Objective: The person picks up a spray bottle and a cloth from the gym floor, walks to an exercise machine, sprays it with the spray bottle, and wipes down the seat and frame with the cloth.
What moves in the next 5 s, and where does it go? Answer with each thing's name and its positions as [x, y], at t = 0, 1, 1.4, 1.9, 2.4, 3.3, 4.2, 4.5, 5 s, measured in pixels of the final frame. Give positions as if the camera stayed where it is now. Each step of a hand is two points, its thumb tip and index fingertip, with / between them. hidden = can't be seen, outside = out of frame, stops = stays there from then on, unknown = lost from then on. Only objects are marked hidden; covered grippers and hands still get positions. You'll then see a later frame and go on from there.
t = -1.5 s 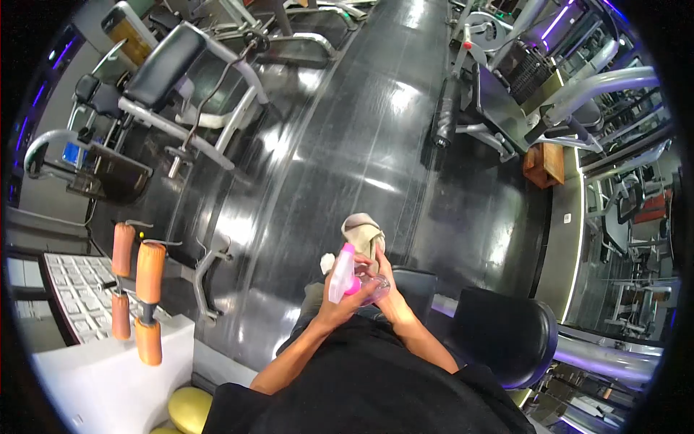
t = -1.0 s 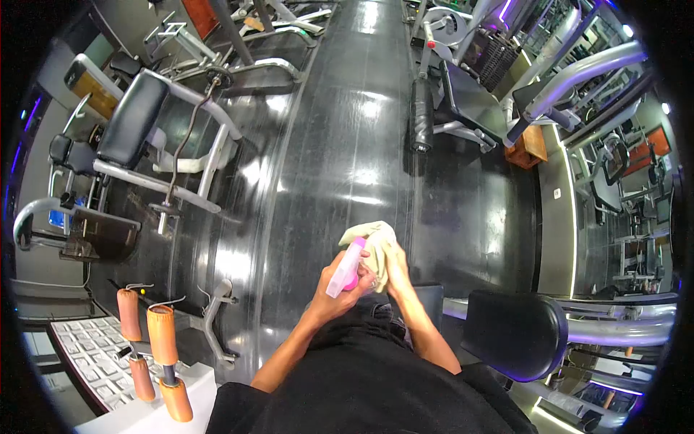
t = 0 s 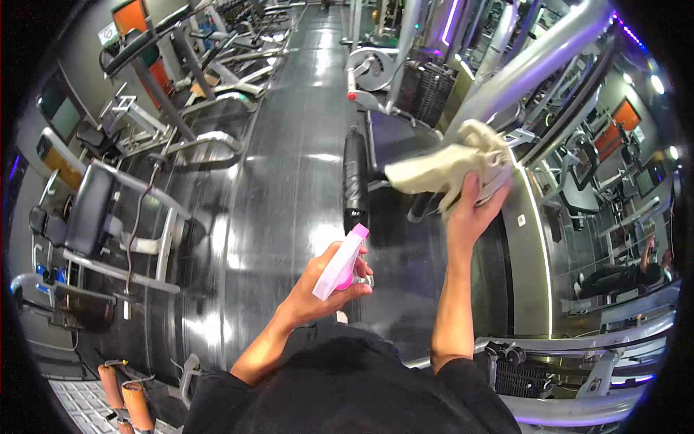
clear spray bottle with pink nozzle: [344, 273] [475, 170] [503, 164] [541, 171] [573, 164] [529, 216] [529, 239] [521, 237] [511, 240]
beige cleaning cloth: [458, 165] [548, 76] [476, 124] [532, 93] [533, 32] [514, 76] [453, 176] [453, 183] [474, 172]
left hand: [371, 291]/[365, 251] [495, 180]/[486, 144] [513, 168]/[498, 130] [536, 161]/[534, 138] [569, 144]/[568, 121] [528, 202]/[522, 184] [532, 225]/[522, 210] [524, 225]/[512, 209] [515, 227]/[500, 215]
right hand: [471, 174]/[498, 160] [544, 64]/[542, 53] [474, 143]/[471, 127] [531, 104]/[524, 93] [524, 58]/[529, 39] [509, 98]/[513, 78] [455, 181]/[449, 172] [454, 174]/[442, 169] [479, 188]/[478, 175]

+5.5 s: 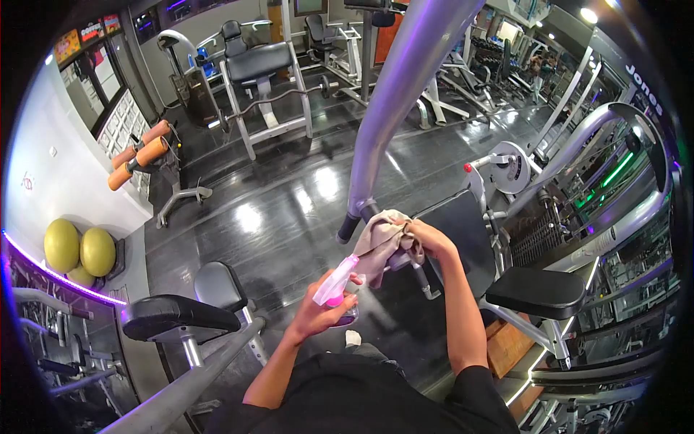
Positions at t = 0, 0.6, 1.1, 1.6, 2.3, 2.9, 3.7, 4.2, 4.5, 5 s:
clear spray bottle with pink nozzle: [337, 294] [338, 288] [331, 284] [316, 283] [313, 281] [312, 278] [310, 279] [313, 276] [315, 281] [310, 285]
beige cleaning cloth: [384, 241] [376, 239] [410, 185] [432, 47] [367, 188] [380, 159] [464, 55] [444, 78] [375, 160] [352, 213]
left hand: [355, 299]/[356, 276] [355, 294]/[355, 267] [351, 289]/[349, 261] [340, 283]/[332, 259] [333, 283]/[330, 256] [331, 279]/[329, 253] [330, 281]/[328, 255] [332, 279]/[331, 252] [336, 286]/[334, 259] [330, 286]/[328, 260]
right hand: [395, 222]/[387, 231] [384, 229]/[381, 236] [409, 203]/[409, 185] [414, 51]/[426, 39] [364, 190]/[371, 188] [377, 152]/[381, 145] [441, 41]/[442, 35] [409, 74]/[419, 52] [362, 166]/[357, 119] [381, 217]/[375, 198]

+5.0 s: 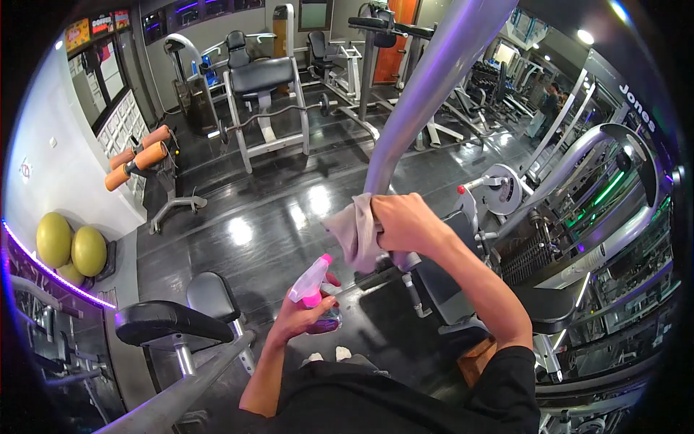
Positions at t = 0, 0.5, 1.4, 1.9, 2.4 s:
clear spray bottle with pink nozzle: [313, 297] [317, 288] [310, 277] [318, 281] [317, 288]
beige cleaning cloth: [357, 230] [407, 178] outside [420, 134] [377, 212]
left hand: [333, 299]/[331, 274] [337, 293]/[335, 268] [331, 279]/[327, 247] [337, 285]/[335, 260] [337, 292]/[335, 263]
right hand: [384, 234]/[378, 216] [441, 184]/[433, 152] [505, 3]/outside [429, 120]/[448, 124] [390, 213]/[397, 199]

